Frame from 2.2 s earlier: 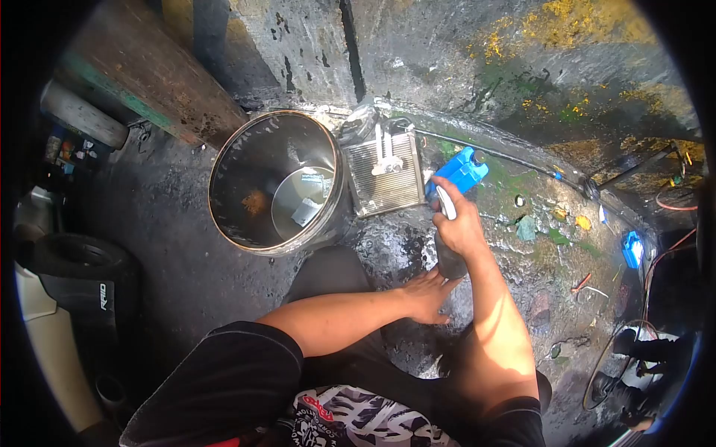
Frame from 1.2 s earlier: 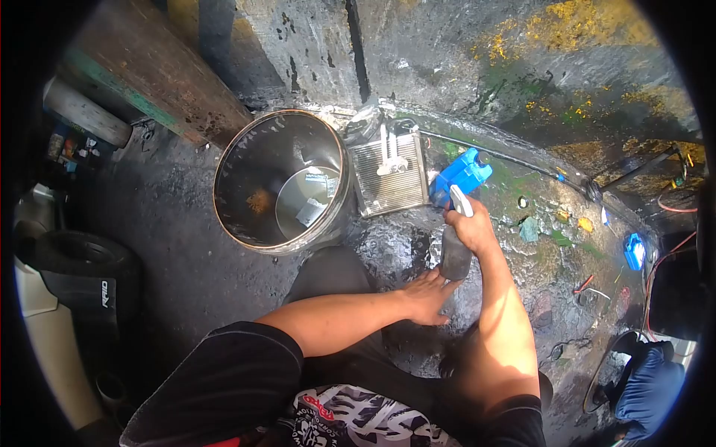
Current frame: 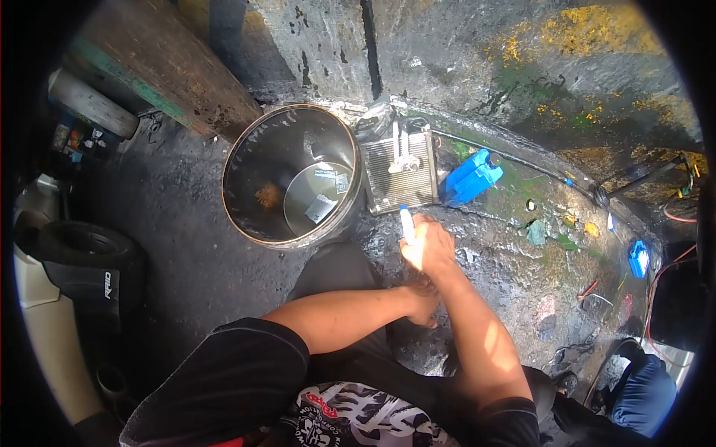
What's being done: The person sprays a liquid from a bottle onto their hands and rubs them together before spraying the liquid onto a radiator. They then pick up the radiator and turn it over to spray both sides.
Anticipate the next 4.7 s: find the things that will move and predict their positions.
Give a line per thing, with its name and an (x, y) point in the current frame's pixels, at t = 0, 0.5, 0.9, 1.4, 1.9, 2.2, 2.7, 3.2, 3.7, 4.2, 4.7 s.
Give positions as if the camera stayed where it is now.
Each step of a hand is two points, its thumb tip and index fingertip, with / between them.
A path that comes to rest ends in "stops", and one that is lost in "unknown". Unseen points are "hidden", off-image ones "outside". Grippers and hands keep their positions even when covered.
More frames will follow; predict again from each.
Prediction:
spray bottle with white and blue nozzle: (409, 234) (437, 200) (437, 192) (428, 191) (419, 197) (415, 201) (418, 237) (426, 245) (428, 243) (432, 242) (444, 241)
left hand: (432, 327)/(446, 292) (458, 310)/(466, 278) (458, 305)/(467, 275) (454, 301)/(463, 273) (455, 299)/(463, 266) (456, 302)/(462, 270) (431, 328)/(447, 292) stops
right hand: (406, 240)/(418, 225) (431, 206)/(437, 196) (431, 198)/(436, 187) (422, 199)/(430, 186) (417, 203)/(417, 176) (411, 210)/(409, 181) (412, 246)/(421, 233) (418, 250)/(428, 234) (422, 247)/(431, 237) (426, 238)/(431, 205) (439, 247)/(437, 206)

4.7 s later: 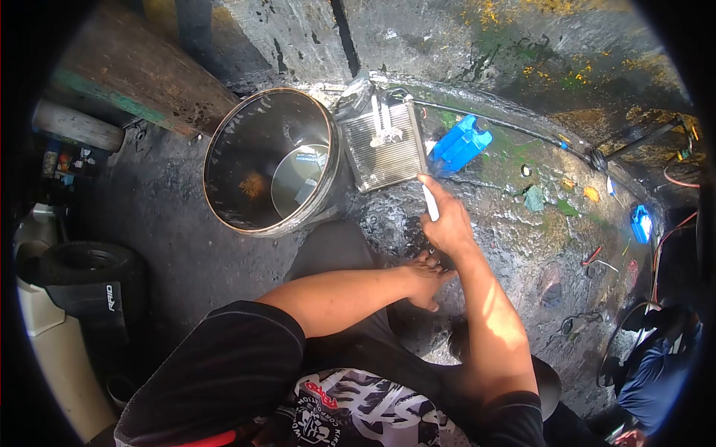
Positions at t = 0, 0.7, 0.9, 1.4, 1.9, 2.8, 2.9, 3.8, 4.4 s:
spray bottle with white and blue nozzle: (433, 211) (442, 203) (441, 202) (445, 197) (449, 206) (448, 219) (448, 220) (430, 223) (419, 227)
right hand: (429, 219)/(423, 176) (435, 208)/(433, 169) (433, 207)/(430, 168) (435, 197)/(439, 164) (439, 210)/(446, 197) (438, 224)/(443, 214) (438, 225)/(444, 216) (422, 230)/(426, 221) (412, 236)/(417, 228)

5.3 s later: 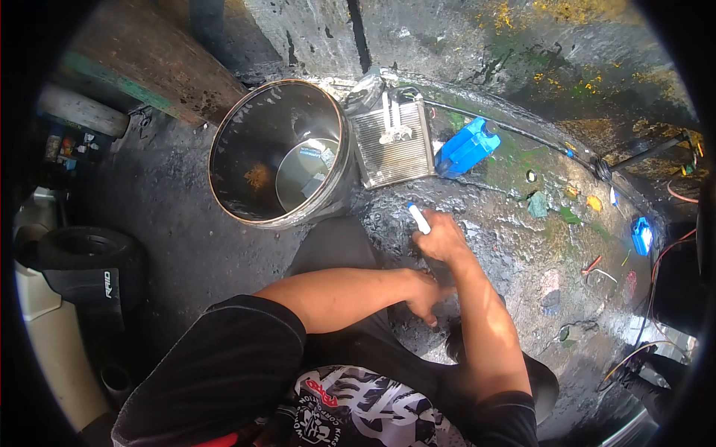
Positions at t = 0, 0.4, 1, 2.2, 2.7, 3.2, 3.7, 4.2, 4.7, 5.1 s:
spray bottle with white and blue nozzle: (423, 226) (430, 217) (415, 232) (429, 251) (428, 250) (435, 249) (437, 247) (433, 249) (434, 261) (422, 253)
left hand: (430, 324)/(452, 289) (434, 243)/(418, 230) (421, 238)/(404, 229) (431, 259)/(416, 251) (427, 259)/(412, 248) (436, 257)/(425, 243) (436, 256)/(424, 245) (431, 258)/(418, 250) (435, 271)/(418, 246) (429, 262)/(410, 249)
right hand: (418, 235)/(425, 223) (412, 219)/(424, 211) (395, 235)/(401, 234) (413, 261)/(407, 250) (412, 259)/(404, 250) (418, 257)/(415, 243) (420, 255)/(416, 240) (416, 259)/(410, 243) (430, 226)/(424, 235) (428, 223)/(424, 239)

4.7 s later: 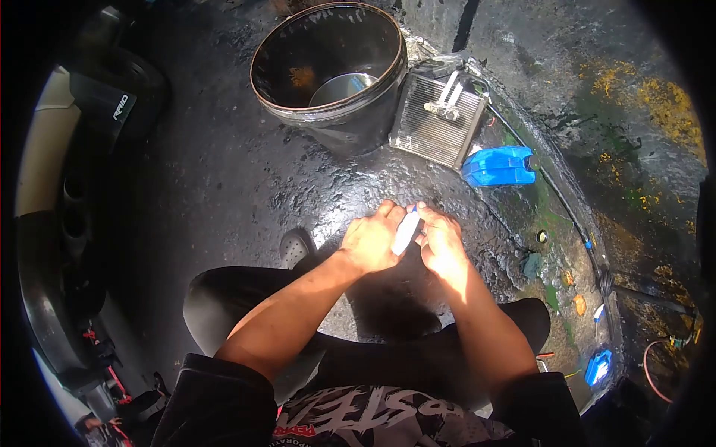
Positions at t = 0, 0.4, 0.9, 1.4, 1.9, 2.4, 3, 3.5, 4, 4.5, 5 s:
spray bottle with white and blue nozzle: (404, 237) (397, 223) (389, 203) (390, 199) (384, 200) (389, 203) (399, 204) (403, 210) (404, 212) (403, 209) (382, 203)
left hand: (399, 247)/(398, 214) (399, 235)/(390, 213) (395, 217)/(382, 202) (399, 210)/(382, 199) (391, 212)/(377, 204) (393, 216)/(382, 207) (406, 217)/(392, 206) (404, 223)/(396, 210) (406, 225)/(400, 212) (407, 222)/(395, 208) (392, 218)/(374, 207)
right hand: (420, 202)/(410, 208) (419, 198)/(408, 213) (402, 219)/(408, 216) (379, 234)/(389, 210) (372, 237)/(391, 210) (372, 242)/(382, 213) (380, 241)/(390, 216) (378, 243)/(390, 221) (379, 244)/(389, 228) (379, 244)/(390, 224) (368, 243)/(372, 219)

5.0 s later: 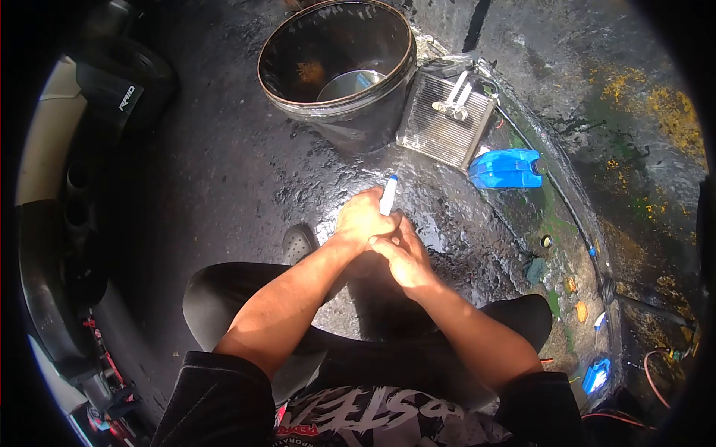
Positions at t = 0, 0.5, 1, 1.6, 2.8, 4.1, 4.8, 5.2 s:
spray bottle with white and blue nozzle: (387, 201) (376, 196) (380, 182) (386, 157) (386, 179) (442, 145) (406, 174) (404, 160)
left hand: (396, 217)/(378, 206) (386, 208)/(370, 198) (387, 195)/(376, 183) (396, 168)/(386, 157) (410, 179)/(382, 166) (431, 108)/(422, 125) (434, 140)/(413, 158) (360, 225)/(355, 214)
right hand: (371, 242)/(376, 218) (367, 235)/(373, 204) (374, 226)/(394, 190) (388, 212)/(408, 166) (407, 188)/(410, 160) (427, 148)/(434, 132) (407, 175)/(416, 156) (394, 161)/(411, 156)

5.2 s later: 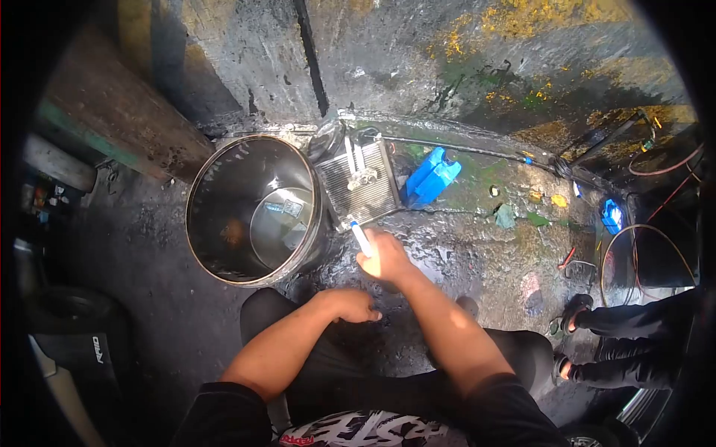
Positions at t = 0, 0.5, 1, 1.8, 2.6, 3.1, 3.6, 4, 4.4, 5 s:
spray bottle with white and blue nozzle: (365, 246) (351, 232) (350, 231) (345, 238) (356, 244) (370, 246) (391, 234) (390, 237) (389, 231) (403, 218)
left hand: (381, 315)/(367, 311) (377, 295)/(367, 292) (382, 279)/(372, 277) (378, 290)/(370, 281) (381, 300)/(377, 287) (384, 299)/(373, 285) stops
right hand: (360, 253)/(366, 238) (348, 243)/(356, 231) (348, 241)/(352, 228) (347, 248)/(338, 212) (359, 257)/(351, 221) (372, 251)/(363, 218) (386, 240)/(382, 204) (388, 244)/(381, 211) (387, 238)/(380, 203) (398, 221)/(390, 187)

